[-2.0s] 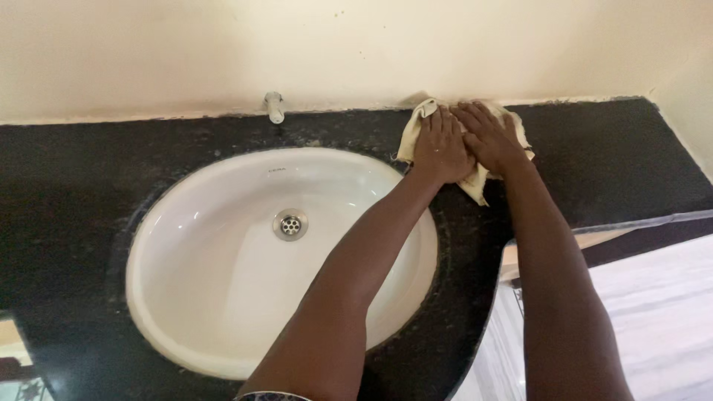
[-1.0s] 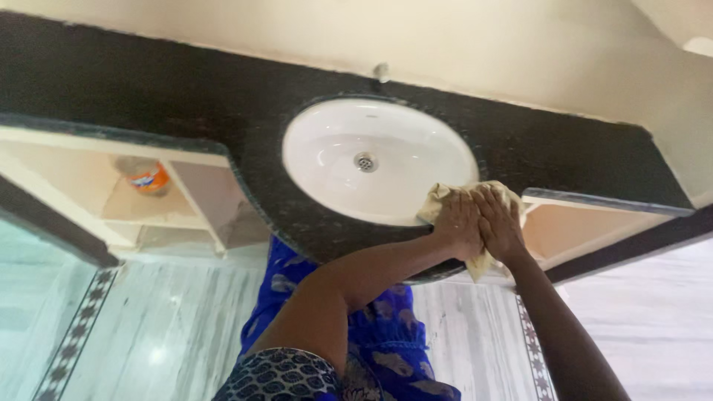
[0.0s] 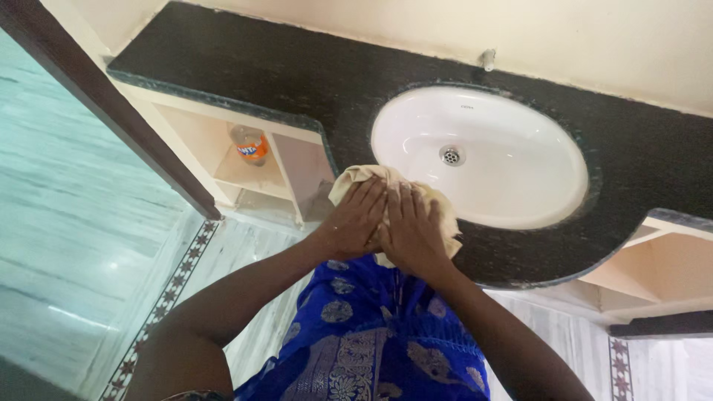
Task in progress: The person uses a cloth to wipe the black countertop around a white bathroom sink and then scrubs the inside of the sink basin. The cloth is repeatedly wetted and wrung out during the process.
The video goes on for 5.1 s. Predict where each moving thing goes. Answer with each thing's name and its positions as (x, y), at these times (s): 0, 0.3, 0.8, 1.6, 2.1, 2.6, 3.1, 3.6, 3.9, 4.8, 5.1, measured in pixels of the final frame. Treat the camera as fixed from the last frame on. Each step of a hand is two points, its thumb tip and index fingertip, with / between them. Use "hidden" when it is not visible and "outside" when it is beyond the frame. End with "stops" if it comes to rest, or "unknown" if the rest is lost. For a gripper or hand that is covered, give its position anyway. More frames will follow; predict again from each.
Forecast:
cream cleaning cloth: (396, 214) (463, 256) (548, 271) (409, 223) (366, 161) (297, 117) (313, 125) (372, 207) (420, 259) (590, 232) (607, 220)
left hand: (391, 237)/(385, 191) (463, 275)/(462, 248) (546, 301)/(544, 270) (397, 239)/(401, 228) (358, 165)/(355, 150) (293, 138)/(279, 107) (318, 148)/(314, 109) (366, 233)/(364, 185) (403, 281)/(411, 246) (591, 271)/(595, 225) (603, 250)/(607, 200)
right hand: (382, 226)/(397, 188) (459, 281)/(469, 244) (555, 313)/(569, 260) (383, 259)/(410, 218) (341, 186)/(360, 142) (285, 142)/(286, 100) (311, 145)/(321, 109) (366, 240)/(375, 197) (417, 302)/(432, 253) (619, 244)/(599, 222) (613, 214)/(611, 198)

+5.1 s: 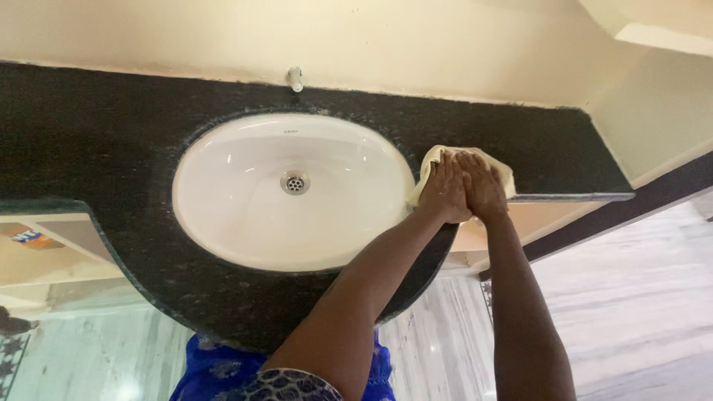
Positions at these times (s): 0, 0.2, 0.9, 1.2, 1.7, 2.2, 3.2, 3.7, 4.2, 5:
cream cleaning cloth: (463, 180) (447, 189) (410, 254) (409, 250) (338, 287) (211, 228) (248, 260) (353, 274) (431, 201) (350, 272)
left hand: (467, 211)/(458, 162) (459, 221)/(440, 169) (405, 326)/(369, 250) (422, 296)/(395, 228) (338, 329)/(317, 257) (194, 216)/(207, 184) (244, 282)/(220, 223) (365, 302)/(334, 245) (445, 229)/(424, 208) (350, 300)/(318, 240)
right hand: (467, 173)/(462, 157) (449, 183)/(447, 161) (401, 257)/(397, 221) (414, 249)/(406, 222) (321, 297)/(330, 250) (192, 231)/(215, 186) (222, 285)/(232, 225) (350, 271)/(346, 243) (429, 191)/(426, 184) (347, 270)/(348, 242)

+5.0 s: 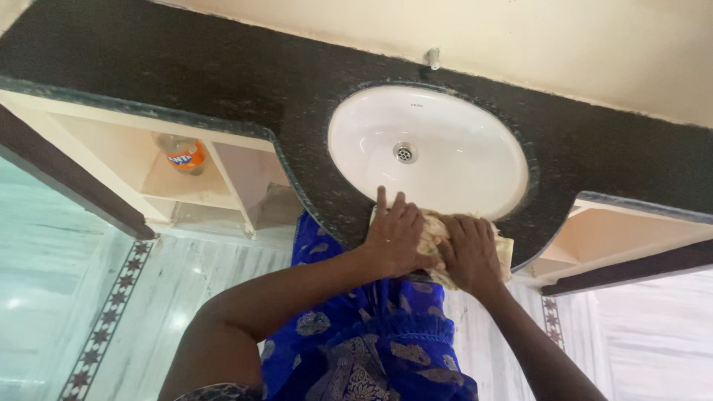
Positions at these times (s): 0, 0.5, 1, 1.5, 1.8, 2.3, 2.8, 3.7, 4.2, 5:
cream cleaning cloth: (441, 242) (434, 246) (349, 205) (315, 152) (352, 208) (437, 246) (525, 207) (549, 146) (522, 198) (441, 248)
left hand: (439, 265)/(416, 210) (439, 264)/(424, 226) (342, 221)/(349, 183) (319, 168)/(318, 123) (344, 231)/(336, 175) (440, 283)/(417, 224) (534, 224)/(527, 183) (554, 157)/(545, 117) (525, 210)/(518, 173) (442, 270)/(427, 217)
right hand: (439, 239)/(443, 216) (436, 245)/(433, 215) (342, 208)/(355, 198) (315, 153)/(331, 125) (339, 215)/(350, 179) (429, 258)/(430, 223) (520, 208)/(516, 180) (546, 151)/(555, 125) (524, 188)/(531, 168) (447, 240)/(458, 209)

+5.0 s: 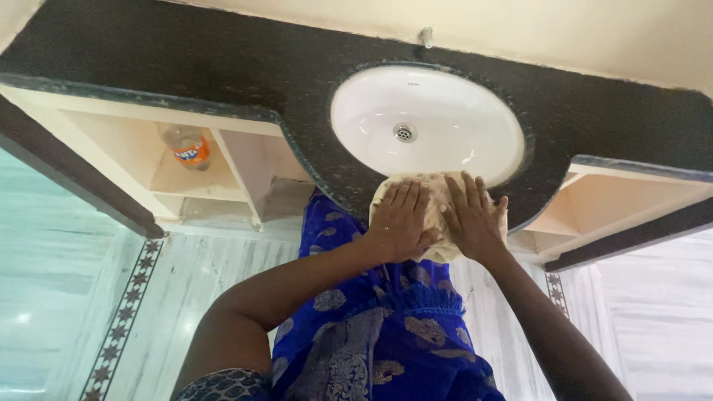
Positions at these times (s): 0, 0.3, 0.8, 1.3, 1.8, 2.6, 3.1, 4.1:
cream cleaning cloth: (437, 214) (414, 215) (315, 164) (319, 79) (383, 77) (499, 137) (512, 182) (293, 120)
left hand: (439, 233)/(423, 185) (428, 248)/(401, 190) (341, 158)/(318, 128) (329, 71)/(302, 51) (389, 86)/(379, 54) (517, 143)/(501, 113) (531, 193)/(508, 168) (314, 113)/(293, 89)
right hand: (442, 206)/(451, 178) (412, 233)/(416, 192) (330, 178)/(329, 141) (322, 79)/(314, 58) (385, 82)/(387, 55) (495, 143)/(514, 117) (510, 183)/(524, 159) (300, 130)/(306, 101)

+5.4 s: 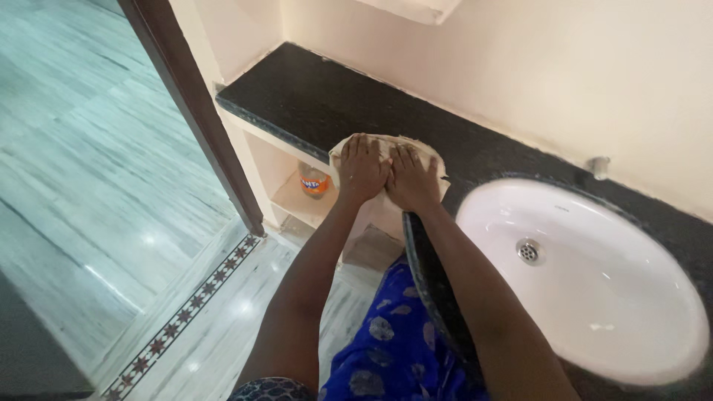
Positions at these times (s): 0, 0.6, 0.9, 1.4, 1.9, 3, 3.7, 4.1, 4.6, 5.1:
cream cleaning cloth: (388, 169) (451, 281) (487, 342) (621, 381) (703, 300) (641, 357) (457, 314) (457, 321) (504, 367) (584, 391)
left hand: (388, 160)/(373, 139) (451, 280)/(450, 249) (510, 388)/(490, 303) outside/(648, 375) outside (653, 397)/(643, 337) (474, 328)/(462, 278) (457, 329)/(461, 292) outside/(486, 322) outside/(588, 376)
right hand: (389, 171)/(394, 147) (440, 292)/(458, 258) (473, 366)/(494, 322) (635, 382)/(642, 351) outside (661, 355)/(692, 341) (451, 324)/(476, 296) (448, 339)/(472, 309) (469, 380)/(497, 340) outside/(586, 361)

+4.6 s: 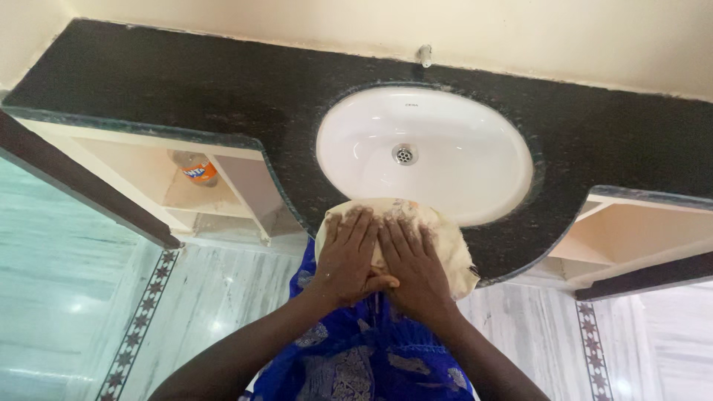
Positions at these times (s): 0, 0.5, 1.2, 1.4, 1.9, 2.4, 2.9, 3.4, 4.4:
cream cleaning cloth: (396, 245) (462, 235) (544, 135) (542, 140) (530, 165) (492, 231) (344, 213) (338, 211) (522, 172)
left hand: (400, 284)/(372, 216) (480, 300)/(461, 223) (560, 161)/(543, 108) (555, 160)/(540, 110) (538, 195)/(525, 136) (496, 262)/(478, 214) (350, 225)/(340, 193) (346, 226)/(332, 183) (533, 190)/(508, 151)
right hand: (373, 269)/(386, 227) (459, 247)/(461, 212) (542, 131)/(547, 108) (541, 145)/(542, 124) (528, 160)/(536, 135) (488, 224)/(489, 204) (341, 212)/(357, 195) (330, 217)/(346, 193) (515, 166)/(509, 142)

